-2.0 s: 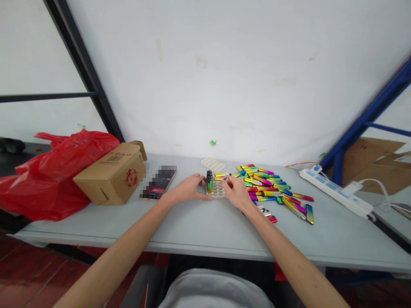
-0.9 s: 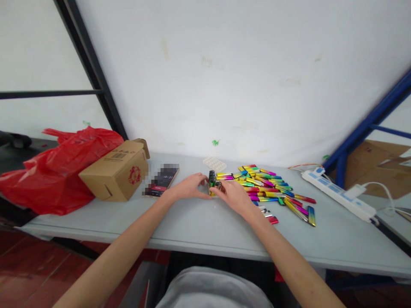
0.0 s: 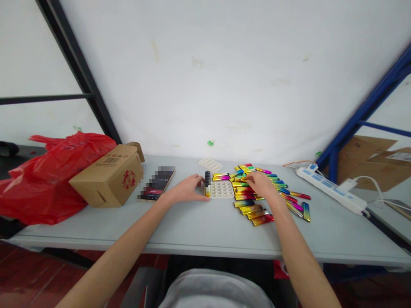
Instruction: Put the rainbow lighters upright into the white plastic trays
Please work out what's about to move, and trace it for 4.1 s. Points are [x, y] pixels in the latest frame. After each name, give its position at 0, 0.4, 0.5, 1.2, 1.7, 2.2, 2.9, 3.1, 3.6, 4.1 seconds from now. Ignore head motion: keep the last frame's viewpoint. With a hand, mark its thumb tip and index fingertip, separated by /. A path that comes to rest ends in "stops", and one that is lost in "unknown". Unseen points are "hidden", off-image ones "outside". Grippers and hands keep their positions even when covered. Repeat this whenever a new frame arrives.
white plastic tray: [220, 190] [219, 192] [219, 192] [219, 193] [218, 192] [218, 192] [218, 192] [218, 195] [219, 198] [219, 198]
silver and gold lighter: [243, 179] [242, 170] [242, 170] [234, 179] [230, 177] [230, 180] [229, 178] [225, 184] [219, 183] [214, 184]
right hand: [248, 180]/[245, 180] [241, 170]/[239, 167] [236, 170]/[237, 166] [229, 171]/[226, 180] [222, 175]/[222, 185] [224, 181]/[228, 187] [222, 177]/[227, 184] [221, 177]/[224, 185] [218, 180]/[222, 187] [218, 184]/[216, 186]

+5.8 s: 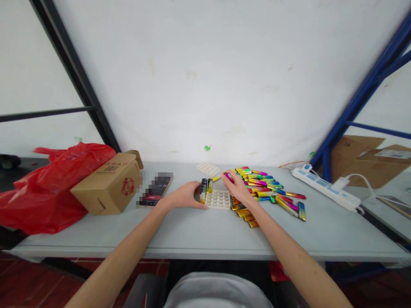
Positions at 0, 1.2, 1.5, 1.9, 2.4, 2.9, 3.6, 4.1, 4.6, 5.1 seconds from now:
magenta and gold lighter: hidden [224, 180] [216, 189] [212, 188] stops
silver and gold lighter: [216, 179] [216, 179] [216, 179] [216, 179] [216, 179] [218, 180] [229, 176] [227, 179] [227, 179] [222, 178]

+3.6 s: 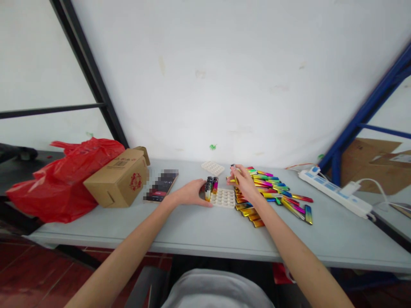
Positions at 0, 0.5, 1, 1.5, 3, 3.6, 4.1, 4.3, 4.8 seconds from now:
silver and gold lighter: [235, 175] [233, 177] [233, 178] [228, 177] [217, 190] stops
green and gold lighter: hidden hidden hidden hidden hidden [243, 176] [243, 175] [243, 173] [240, 166]
right hand: [232, 168]/[233, 170] [224, 173]/[233, 186] [225, 175]/[234, 186] [223, 176]/[224, 183] [216, 186]/[224, 192] [245, 180]/[246, 179] [242, 176]/[246, 179] [244, 176]/[246, 178] [243, 164]/[246, 159]

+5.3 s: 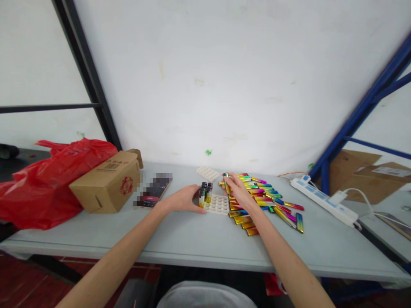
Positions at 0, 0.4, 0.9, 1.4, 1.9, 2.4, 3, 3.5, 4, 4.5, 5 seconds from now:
green and gold lighter: [227, 184] [228, 184] [230, 185] [226, 187] [214, 198] [209, 198] stops
red and gold lighter: hidden hidden hidden [242, 177] [242, 177] [242, 177] [241, 178] [244, 165] [229, 181] [229, 186] [232, 187]
right hand: [224, 178]/[223, 177] [220, 180]/[226, 192] [223, 180]/[230, 192] [219, 184]/[221, 191] [212, 192]/[221, 202] [216, 191]/[222, 199] [241, 178]/[238, 178] [239, 165]/[237, 162] [226, 178]/[227, 182] [227, 179]/[224, 185] [229, 177]/[235, 193]

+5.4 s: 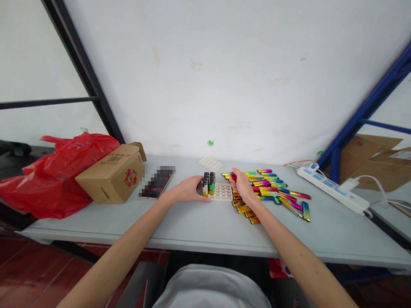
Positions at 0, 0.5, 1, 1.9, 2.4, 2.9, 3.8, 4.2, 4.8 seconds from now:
red and gold lighter: [233, 177] [226, 178] [213, 189] stops
silver and gold lighter: hidden hidden hidden [253, 172] [249, 165] [237, 174] [229, 175] [233, 178] [234, 177]
right hand: [231, 166]/[233, 182] [225, 171]/[221, 181] [213, 184]/[217, 191] [254, 176]/[249, 172] [248, 166]/[248, 162] [238, 165]/[237, 164] [224, 174]/[223, 176] [225, 177]/[235, 184] [227, 176]/[235, 183]

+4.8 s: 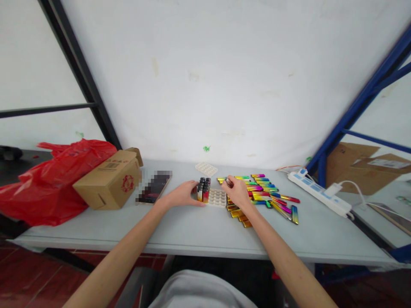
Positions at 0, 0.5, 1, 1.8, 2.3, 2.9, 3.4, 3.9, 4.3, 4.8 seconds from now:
silver and gold lighter: [229, 182] [222, 183] [214, 185] stops
green and gold lighter: hidden hidden hidden [241, 178] [241, 178] [242, 174] [231, 178] [229, 183] [227, 184] [226, 184]
right hand: [222, 182]/[229, 188] [219, 180]/[218, 182] [212, 184]/[211, 184] [244, 177]/[239, 175] [247, 178]/[242, 175] [244, 175]/[241, 174] [230, 170]/[229, 174] [220, 178]/[231, 188] [220, 182]/[227, 190] [218, 182]/[226, 190]

